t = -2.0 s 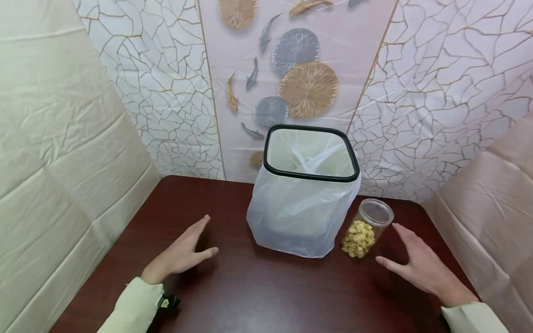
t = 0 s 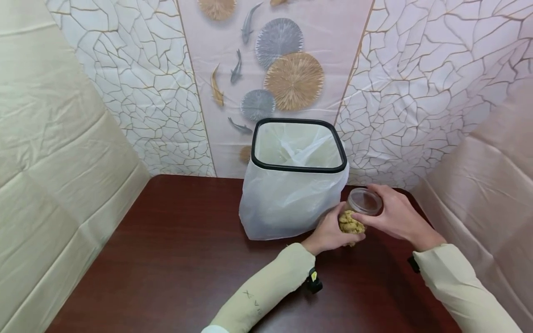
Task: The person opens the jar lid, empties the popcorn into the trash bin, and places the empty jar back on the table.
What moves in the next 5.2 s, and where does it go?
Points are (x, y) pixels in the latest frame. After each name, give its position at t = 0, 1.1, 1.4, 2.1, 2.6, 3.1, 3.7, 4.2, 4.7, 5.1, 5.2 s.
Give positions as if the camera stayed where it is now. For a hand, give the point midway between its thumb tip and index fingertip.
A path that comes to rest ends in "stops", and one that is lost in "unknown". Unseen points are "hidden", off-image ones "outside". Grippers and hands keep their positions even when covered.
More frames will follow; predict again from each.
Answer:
clear plastic jar: (356, 216) (340, 228) (326, 233) (299, 241) (288, 245) (286, 247) (285, 251) (283, 253) (284, 255) stops
clear round jar lid: (365, 201) (353, 214) (341, 221) (321, 235) (312, 237) (309, 238) (308, 243) (307, 247) (310, 252) stops
yellow popcorn: (351, 224) (334, 236) (318, 241) (292, 246) (281, 249) (280, 250) (278, 254) (276, 255) (278, 257) stops
left hand: (364, 218) (351, 226) (337, 232) (312, 239) (302, 241) (298, 243) (297, 246) (297, 249) (298, 254) (299, 258) (299, 259)
right hand: (364, 201) (351, 214) (341, 220) (319, 232) (313, 237) (310, 240) (309, 243) (308, 248) (310, 252) (311, 256) (311, 256)

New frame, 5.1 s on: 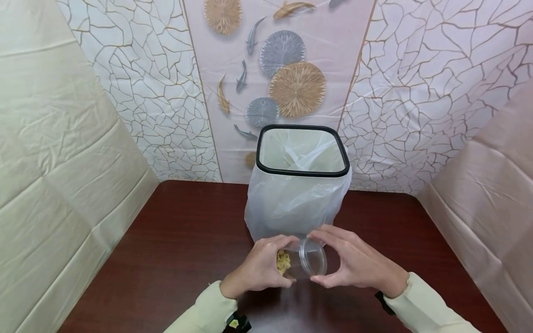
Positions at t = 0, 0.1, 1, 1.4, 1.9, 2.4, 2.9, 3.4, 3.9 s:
clear plastic jar: (288, 260) (288, 261) (281, 255) (279, 256) (277, 257) (276, 260) (275, 254) (274, 255) (270, 254)
clear round jar lid: (313, 257) (313, 258) (304, 246) (302, 248) (300, 252) (298, 252) (296, 244) (294, 247) (291, 244)
yellow popcorn: (283, 262) (283, 262) (276, 257) (273, 257) (271, 259) (272, 262) (270, 256) (269, 257) (265, 256)
left hand: (303, 260) (303, 261) (295, 254) (292, 256) (291, 260) (293, 260) (289, 254) (288, 254) (285, 253)
right hand: (314, 258) (314, 258) (301, 247) (299, 248) (297, 256) (297, 254) (297, 244) stops

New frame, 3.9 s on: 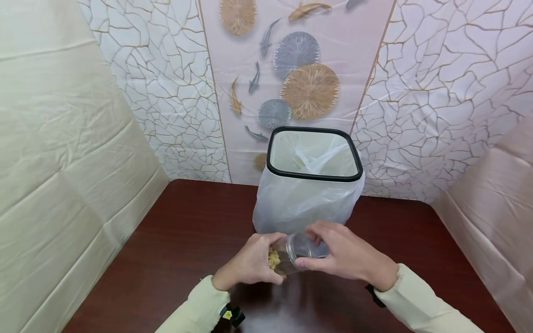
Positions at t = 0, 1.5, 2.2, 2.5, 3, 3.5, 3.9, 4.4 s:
clear plastic jar: (278, 257) (278, 260) (279, 259) (279, 259) (271, 253) (247, 244) (235, 242) (233, 244)
clear round jar lid: (301, 249) (301, 252) (302, 252) (303, 253) (314, 244) (340, 244) (354, 260) (360, 278)
yellow popcorn: (273, 259) (273, 261) (274, 261) (274, 261) (264, 255) (240, 246) (229, 245) (227, 247)
left hand: (293, 257) (293, 260) (294, 259) (294, 259) (284, 254) (260, 245) (250, 242) (249, 244)
right hand: (304, 247) (301, 251) (305, 252) (304, 251) (316, 243) (341, 241) (354, 257) (359, 274)

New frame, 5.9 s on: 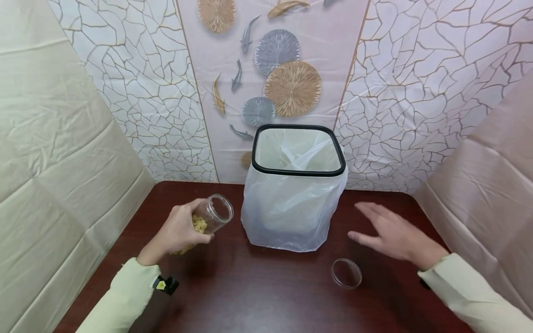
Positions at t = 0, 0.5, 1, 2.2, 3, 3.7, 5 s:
clear plastic jar: (204, 219) (199, 177) (220, 148) (237, 139) (244, 125) (248, 111) (220, 167)
yellow popcorn: (198, 224) (193, 180) (213, 155) (246, 142) (264, 147) hidden hidden
left hand: (220, 218) (213, 182) (227, 153) (244, 138) (264, 124) (280, 124) (235, 160)
right hand: (357, 217) (354, 163) (335, 153) (333, 157) unknown

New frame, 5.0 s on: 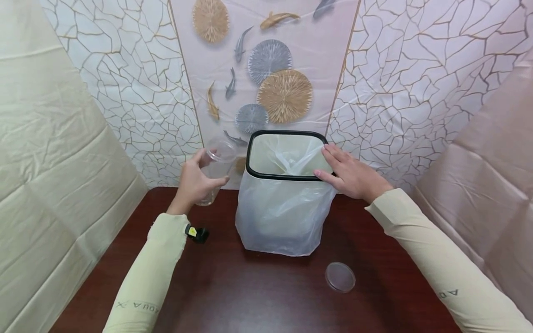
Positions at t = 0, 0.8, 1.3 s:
clear plastic jar: (214, 172) (209, 212) (211, 217)
left hand: (229, 165) (222, 199) (224, 205)

